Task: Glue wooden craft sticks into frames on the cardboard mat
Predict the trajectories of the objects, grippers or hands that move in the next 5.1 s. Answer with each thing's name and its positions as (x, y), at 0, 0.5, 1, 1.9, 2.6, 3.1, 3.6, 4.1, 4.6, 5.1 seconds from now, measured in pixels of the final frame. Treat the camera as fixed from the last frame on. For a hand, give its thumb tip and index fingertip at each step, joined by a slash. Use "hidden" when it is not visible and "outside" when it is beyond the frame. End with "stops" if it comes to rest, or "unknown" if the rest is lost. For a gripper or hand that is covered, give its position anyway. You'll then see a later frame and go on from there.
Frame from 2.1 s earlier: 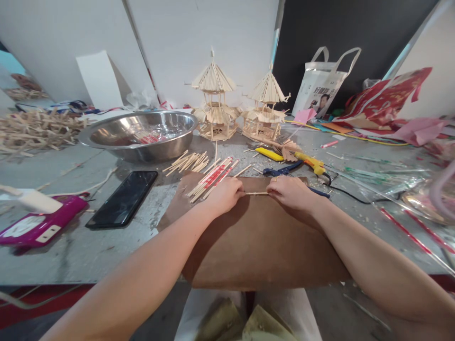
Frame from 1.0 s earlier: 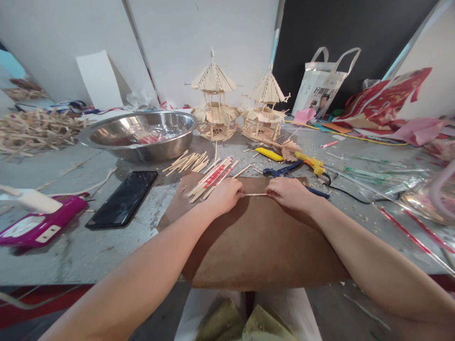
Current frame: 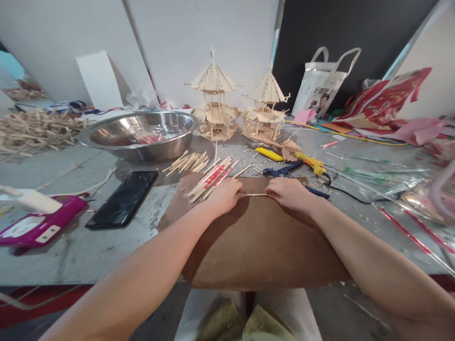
right hand: (271, 193)/(270, 197) (271, 192)/(269, 196) (270, 192)/(268, 194) (267, 191)/(263, 193) (266, 194)/(263, 195) (265, 193)/(263, 194) (265, 193)/(263, 195) (264, 194)/(261, 194) (253, 197)/(255, 196) (254, 197)/(256, 198)

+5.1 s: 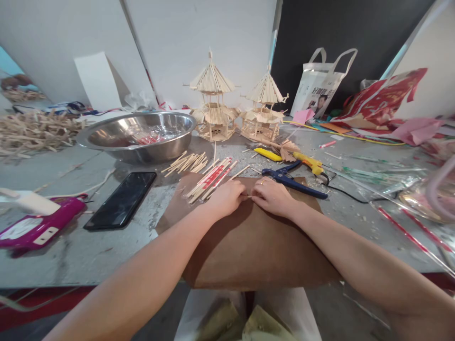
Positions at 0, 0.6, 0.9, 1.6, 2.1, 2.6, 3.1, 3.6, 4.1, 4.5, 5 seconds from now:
right hand: (253, 197)/(255, 198) (252, 200)/(254, 197) (254, 197)/(254, 198) (255, 197)/(254, 194) (254, 197)/(250, 192) (252, 197)/(253, 197) (254, 198)/(254, 196) (252, 198)/(252, 197) (249, 203)/(250, 195) (260, 184)/(257, 185) (258, 196)/(259, 194)

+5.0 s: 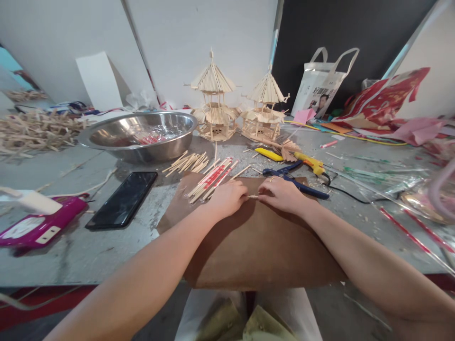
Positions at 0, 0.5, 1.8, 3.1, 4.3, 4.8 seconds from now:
right hand: (259, 196)/(260, 194) (260, 196)/(261, 197) (261, 185)/(259, 188) (260, 196)/(261, 195) (267, 196)/(267, 197) (267, 193)/(265, 194)

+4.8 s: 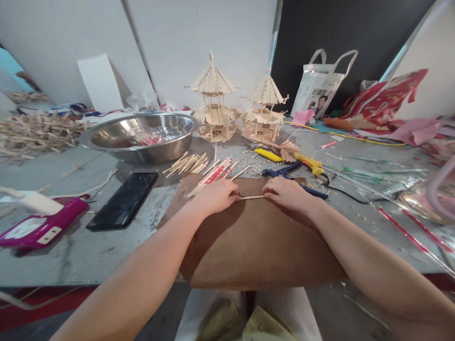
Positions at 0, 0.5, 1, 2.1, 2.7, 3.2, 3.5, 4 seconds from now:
long wooden craft stick: (252, 197) (249, 199) (244, 199) (238, 203) (236, 198) (242, 191) stops
thin wooden craft stick: (240, 173) (240, 173) (238, 175) (237, 176) (249, 169) (250, 178) (250, 183) (251, 193)
left hand: (238, 196)/(236, 198) (230, 183)/(227, 186) (226, 181)/(225, 184) (221, 188)/(225, 187) (229, 179)/(230, 182) (245, 189)/(240, 192) (244, 192)/(243, 194) (251, 194)/(247, 202)
right hand: (266, 194)/(265, 195) (275, 182)/(277, 186) (266, 198)/(261, 198) (258, 197)/(252, 199) (265, 184)/(258, 181) (256, 187)/(254, 188) (254, 190)/(255, 193) (256, 193)/(254, 197)

